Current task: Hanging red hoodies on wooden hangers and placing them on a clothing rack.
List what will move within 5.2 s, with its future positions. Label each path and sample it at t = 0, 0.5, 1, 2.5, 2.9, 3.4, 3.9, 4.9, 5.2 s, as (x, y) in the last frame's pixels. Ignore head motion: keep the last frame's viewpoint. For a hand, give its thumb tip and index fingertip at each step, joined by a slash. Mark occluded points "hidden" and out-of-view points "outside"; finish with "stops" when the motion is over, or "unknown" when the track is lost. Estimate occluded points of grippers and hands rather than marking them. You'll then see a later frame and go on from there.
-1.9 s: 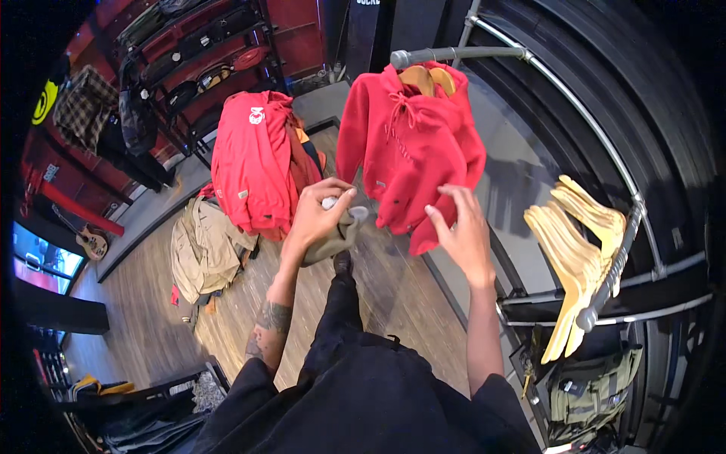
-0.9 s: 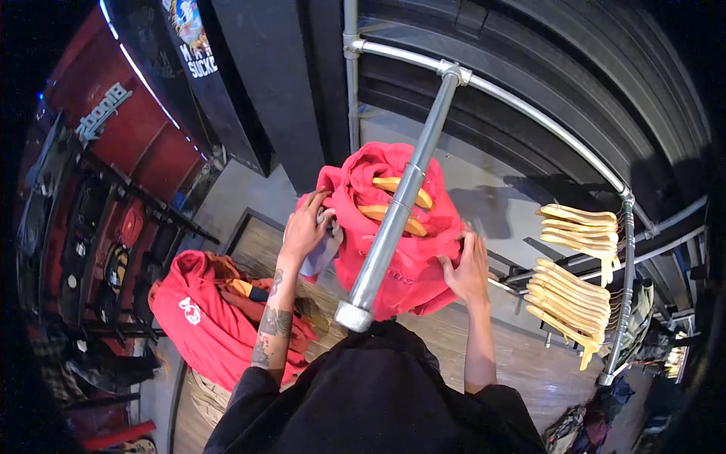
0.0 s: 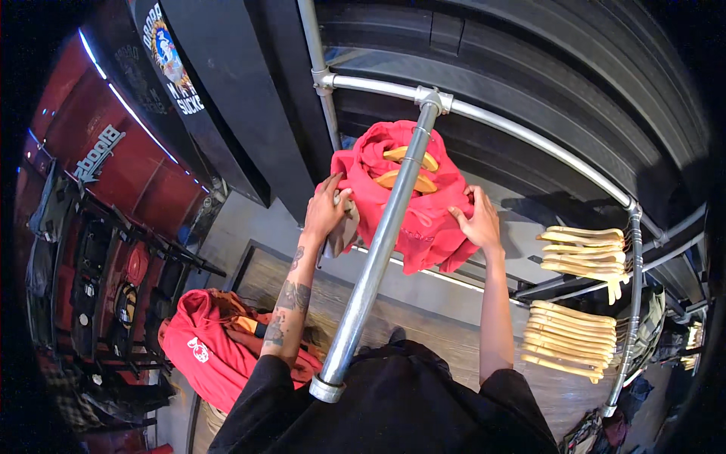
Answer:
red hoodies on wooden hangers: (406, 202) (407, 205) (411, 204) (401, 220) stops
grey cleaning cloth: (344, 229) (350, 217) (354, 221) (470, 414) (530, 415) (542, 427) (542, 423) (502, 436) (495, 424)
wooden hanger: (567, 368) (567, 368) (567, 368) (567, 368) (567, 368) (584, 358) (542, 387) (487, 415) (467, 432)
left hand: (349, 191)/(340, 173) (357, 177)/(347, 163) (356, 183)/(347, 167) (473, 402)/(470, 386) (559, 385)/(557, 374) (579, 357)/(580, 352) (530, 384)/(538, 381) (483, 425)/(481, 413) (460, 433)/(460, 425)
right hand: (449, 209)/(469, 192) (455, 193)/(470, 175) (454, 203)/(475, 190) (479, 409)/(482, 387) (556, 409)/(547, 398) (564, 424)/(559, 413) (565, 420)/(559, 408) (493, 451)/(500, 434) (504, 431)/(504, 417)

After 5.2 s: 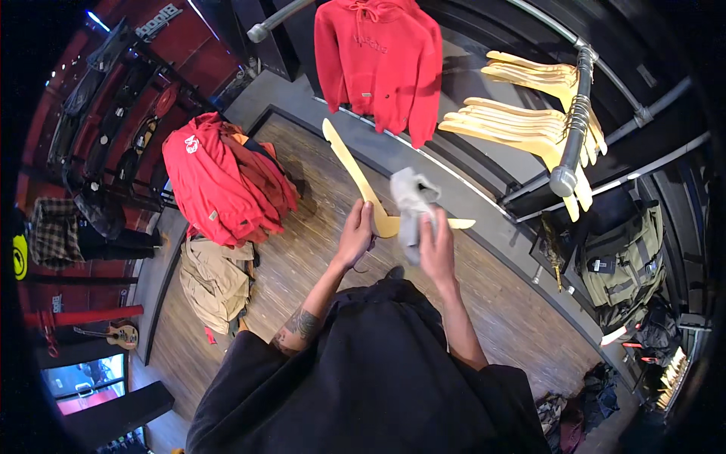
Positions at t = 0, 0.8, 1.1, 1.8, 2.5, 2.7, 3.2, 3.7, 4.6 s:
grey cleaning cloth: (413, 207) (305, 270) (288, 279) (314, 261) (312, 252) (322, 261) (337, 263) (339, 263) (342, 270)
wooden hanger: (382, 220) (305, 269) (289, 279) (267, 282) (253, 290) (267, 290) (272, 289) (277, 289) (273, 301)
left hand: (371, 206)/(377, 212) (312, 285)/(309, 264) (291, 291)/(295, 276) (264, 275)/(282, 285) (239, 281)/(258, 289) (253, 282)/(273, 288) (256, 278)/(279, 289) (260, 279)/(284, 289) (257, 292)/(278, 303)
right hand: (422, 219)/(428, 212) (293, 296)/(295, 283) (290, 303)/(284, 278) (305, 291)/(288, 277) (306, 287)/(284, 270) (308, 283)/(292, 265) (322, 272)/(309, 255) (333, 266)/(318, 249) (336, 286)/(320, 271)

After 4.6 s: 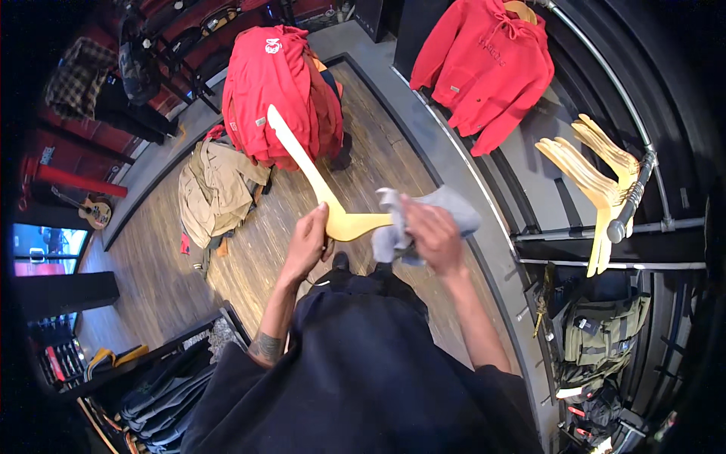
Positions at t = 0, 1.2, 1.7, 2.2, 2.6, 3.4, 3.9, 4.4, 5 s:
grey cleaning cloth: (424, 220) (438, 229) (438, 219) (449, 218) (419, 232) (351, 247) (448, 226) (370, 194) (409, 206)
wooden hanger: (339, 221) (348, 229) (344, 219) (350, 221) (368, 211) (331, 188) (312, 177) (338, 215) (359, 212)
left hand: (325, 205)/(338, 227) (334, 209)/(346, 234) (328, 199)/(341, 225) (333, 200)/(348, 224) (352, 204)/(366, 228) (311, 190)/(339, 187) (293, 174)/(320, 173) (330, 194)/(349, 198) (353, 190)/(369, 206)
right hand: (407, 234)/(404, 212) (426, 238)/(426, 222) (431, 228)/(429, 212) (427, 235)/(428, 214) (371, 253)/(365, 229) (382, 260)/(367, 243) (482, 202)/(484, 183) (344, 211)/(336, 181) (378, 223)/(379, 198)

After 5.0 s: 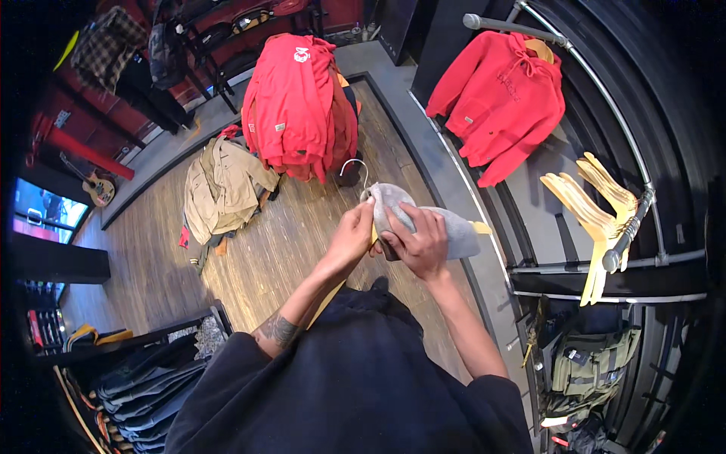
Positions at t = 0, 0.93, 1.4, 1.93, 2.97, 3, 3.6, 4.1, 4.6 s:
grey cleaning cloth: (422, 224) (458, 254) (465, 235) (487, 238) (440, 224) (448, 225) (433, 221) stops
wooden hanger: (374, 224) (384, 232) (374, 225) (362, 224) (360, 223) (358, 223) (369, 222) (388, 229) (354, 219)
left hand: (372, 202)/(384, 219) (377, 212)/(382, 241) (367, 206)/(374, 234) (350, 205)/(365, 234) (346, 206)/(366, 231) (343, 206)/(364, 230) (354, 207)/(370, 223) (377, 211)/(391, 222) (349, 208)/(346, 219)
right hand: (391, 236)/(395, 213) (409, 248)/(414, 222) (441, 247)/(447, 225) (432, 250)/(434, 227) (375, 230)/(376, 208) (386, 227)/(387, 205) (390, 228)/(393, 203) (386, 233)/(385, 210) (420, 241)/(419, 220)

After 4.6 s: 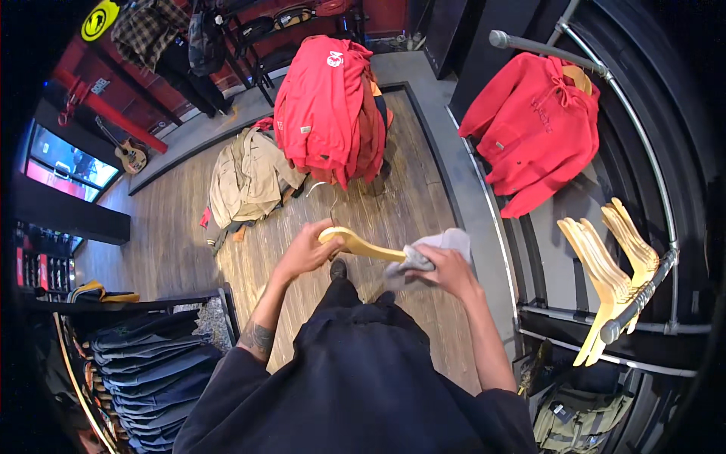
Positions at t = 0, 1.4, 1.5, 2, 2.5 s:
grey cleaning cloth: (433, 252) (333, 127) (343, 130) (356, 127) (382, 121)
wooden hanger: (344, 239) (324, 160) (321, 150) (328, 143) (350, 129)
left hand: (339, 228)/(337, 238) (315, 136)/(334, 148) (314, 132)/(328, 157) (322, 125)/(334, 139) (346, 113)/(359, 131)
right hand: (411, 271)/(415, 249) (319, 143)/(323, 123) (343, 132)/(346, 117) (346, 132)/(350, 120) (361, 127)/(371, 108)

